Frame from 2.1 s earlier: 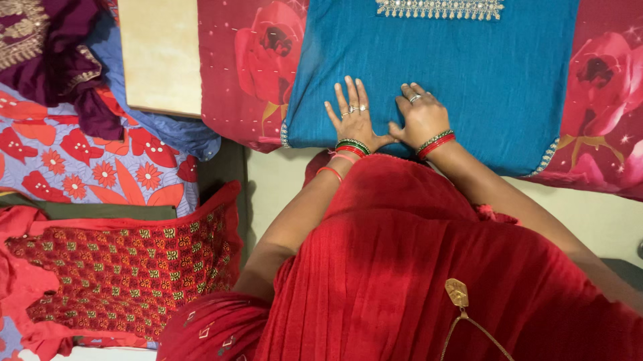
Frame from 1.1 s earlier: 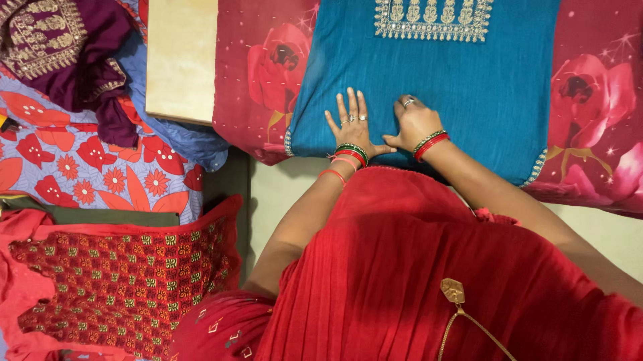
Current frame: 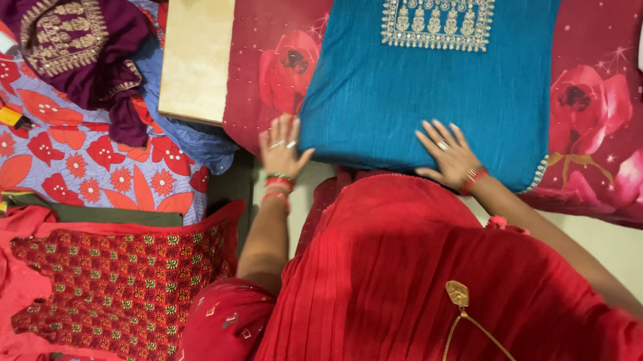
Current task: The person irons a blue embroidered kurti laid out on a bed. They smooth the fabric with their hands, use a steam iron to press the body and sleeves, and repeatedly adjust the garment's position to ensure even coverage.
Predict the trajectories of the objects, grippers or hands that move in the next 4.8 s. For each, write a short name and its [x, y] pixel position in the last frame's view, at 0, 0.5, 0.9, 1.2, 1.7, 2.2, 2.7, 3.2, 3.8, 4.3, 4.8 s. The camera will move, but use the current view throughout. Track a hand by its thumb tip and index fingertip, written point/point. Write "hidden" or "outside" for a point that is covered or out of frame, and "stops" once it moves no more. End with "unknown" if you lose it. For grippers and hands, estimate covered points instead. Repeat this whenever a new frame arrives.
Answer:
blue embroidered kurti: [433, 52] [433, 52] [424, 18] [425, 22] [429, 39] [431, 29] [431, 46] [435, 58] stops
left hand: [313, 149]/[292, 118] [317, 98]/[304, 86] [299, 99]/[287, 96] [310, 60]/[300, 58] outside outside outside outside outside [421, 80]/[426, 37] [421, 69]/[426, 32]
right hand: [419, 172]/[421, 131] [439, 136]/[466, 101] [445, 104]/[477, 73] [446, 103]/[476, 72] outside outside outside outside outside outside outside

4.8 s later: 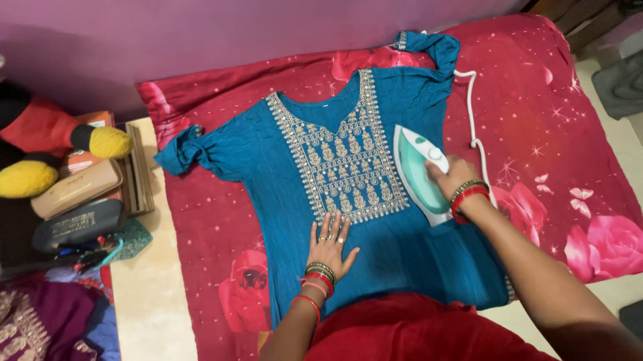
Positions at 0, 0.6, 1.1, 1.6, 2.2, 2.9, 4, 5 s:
white and teal steam iron: [424, 173] [411, 129] [398, 86] [437, 203] [444, 215] [451, 145] [456, 274] [363, 269]
left hand: [357, 248]/[347, 217] [358, 246]/[349, 215] [357, 246]/[349, 214] [356, 247]/[348, 215] [360, 249]/[352, 216] [366, 255]/[357, 223] [315, 307]/[288, 286] [264, 321]/[259, 325]
right hand: [426, 162]/[439, 167] [406, 117]/[423, 115] [394, 64]/[415, 66] [443, 198]/[460, 199] [447, 211]/[463, 211] [444, 119]/[466, 121] [468, 285]/[479, 265] [368, 268]/[383, 239]

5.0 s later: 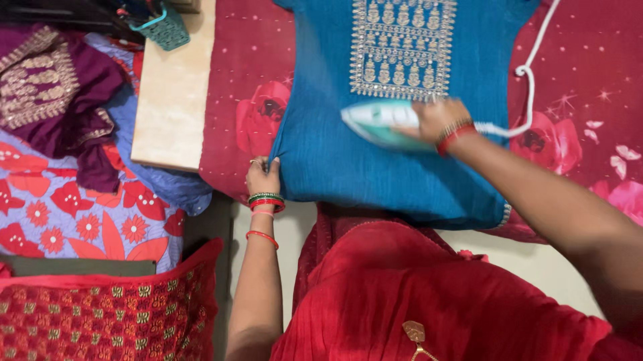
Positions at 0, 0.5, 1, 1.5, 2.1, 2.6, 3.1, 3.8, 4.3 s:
white and teal steam iron: [392, 125] [394, 185] [321, 79] [312, 143] [322, 173] [304, 169] [259, 128] [293, 75] [369, 141]
left hand: [276, 159]/[270, 162] [276, 163]/[268, 163] [278, 171]/[268, 162] [276, 179]/[265, 162] [272, 181]/[254, 173] [275, 189]/[255, 182] [272, 187]/[254, 184] [318, 168]/[294, 136] [315, 168]/[291, 136]
right hand: [395, 130]/[418, 114] [395, 199]/[413, 181] [302, 65]/[331, 61] [305, 139]/[324, 129] [313, 175]/[335, 161] [292, 173]/[310, 152] [243, 125]/[261, 109] [280, 66]/[304, 54] [365, 140]/[388, 132]

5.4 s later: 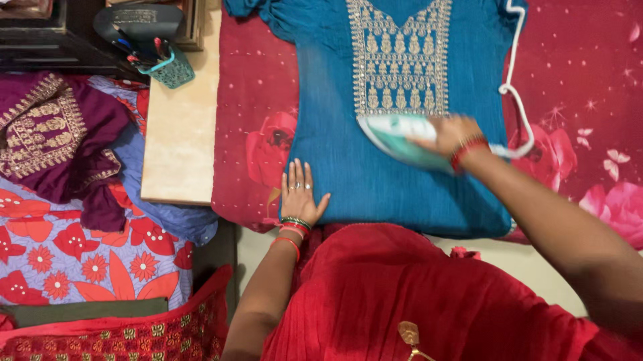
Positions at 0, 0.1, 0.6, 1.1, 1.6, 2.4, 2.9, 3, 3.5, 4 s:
white and teal steam iron: [407, 139] [400, 117] [462, 229] [503, 125] [483, 167] [445, 107] [407, 130] [400, 127] [383, 18] [350, 52]
left hand: [328, 194]/[304, 164] [328, 193]/[302, 163] [390, 181]/[378, 146] [394, 189]/[384, 154] [391, 194]/[383, 159] [389, 191]/[381, 158] [325, 166]/[307, 135] [320, 162]/[303, 131] [319, 158]/[305, 127] [311, 150]/[307, 133]
right hand: [411, 142]/[434, 129] [396, 113]/[419, 103] [466, 246]/[479, 233] [503, 116]/[519, 118] [485, 172]/[506, 164] [443, 105]/[468, 96] [408, 134]/[425, 122] [403, 132]/[421, 119] outside [346, 28]/[359, 34]

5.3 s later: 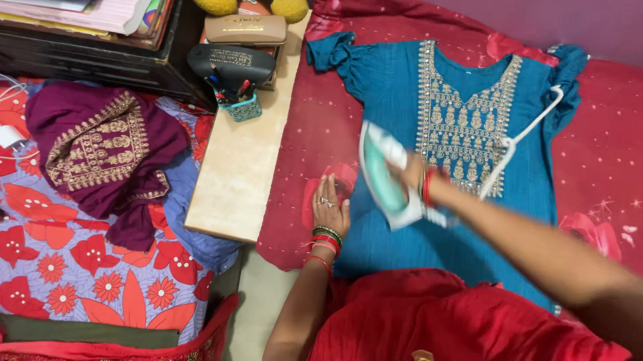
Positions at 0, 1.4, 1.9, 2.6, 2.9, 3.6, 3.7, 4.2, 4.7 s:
white and teal steam iron: [389, 175] [372, 147] [415, 229] [437, 195] [407, 94] [416, 117] [410, 78] [450, 167] [461, 90]
left hand: [347, 199]/[330, 176] [337, 232]/[327, 223] [334, 230]/[327, 223] [400, 199]/[385, 169] [392, 185]/[369, 154] stops
right hand: [385, 164]/[394, 163] [365, 137]/[381, 133] [418, 240]/[432, 223] [436, 199]/[447, 184] [407, 85]/[424, 75] [418, 109]/[432, 103] [411, 65]/[432, 56] [457, 167]/[469, 161] [463, 81]/[483, 72]

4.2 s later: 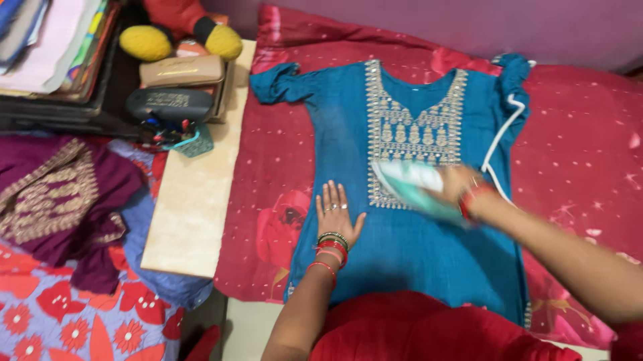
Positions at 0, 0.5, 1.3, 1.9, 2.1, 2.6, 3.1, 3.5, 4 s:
white and teal steam iron: [419, 190] [422, 112] [492, 147] [506, 240] [511, 272] [492, 209] [552, 261] [603, 238] [598, 237]
left hand: [363, 213]/[337, 185] [363, 213]/[336, 185] [431, 180]/[415, 151] [432, 181]/[415, 151] [430, 184]/[414, 154] [422, 210]/[417, 179] [418, 200]/[413, 183] [449, 149]/[446, 118] [454, 133]/[437, 101]
right hand: [423, 191]/[436, 183] [421, 105]/[441, 94] [499, 141]/[520, 139] [521, 250]/[537, 247] [537, 283]/[543, 276] [493, 211]/[507, 205] [563, 268]/[584, 269] [611, 228]/[634, 243] [557, 235]/[571, 227]

